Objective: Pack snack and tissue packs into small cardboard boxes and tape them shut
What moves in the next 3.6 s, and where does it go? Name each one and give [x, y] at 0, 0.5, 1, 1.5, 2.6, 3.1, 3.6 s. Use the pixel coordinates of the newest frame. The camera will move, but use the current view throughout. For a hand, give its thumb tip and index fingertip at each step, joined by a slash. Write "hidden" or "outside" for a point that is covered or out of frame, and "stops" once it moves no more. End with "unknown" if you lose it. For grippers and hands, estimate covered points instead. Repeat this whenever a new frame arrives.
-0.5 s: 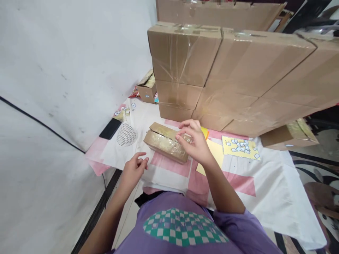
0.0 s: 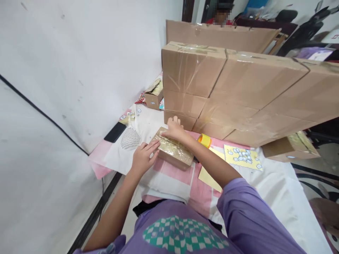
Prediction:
small blue-edged white sticker: [211, 173] [211, 173] [211, 173] [211, 173] [207, 174] [208, 178] [209, 184]
left hand: [158, 150]/[160, 143] [159, 146]/[161, 137] [161, 148]/[161, 139] [162, 150]/[161, 140] [206, 173]/[207, 174] [206, 171]/[208, 174] [209, 180]/[207, 178]
right hand: [164, 132]/[167, 126] [227, 172]/[226, 174] [210, 175]/[209, 172] [211, 177]/[209, 173] [213, 182]/[212, 174] [213, 182]/[212, 174] [219, 185]/[218, 182]

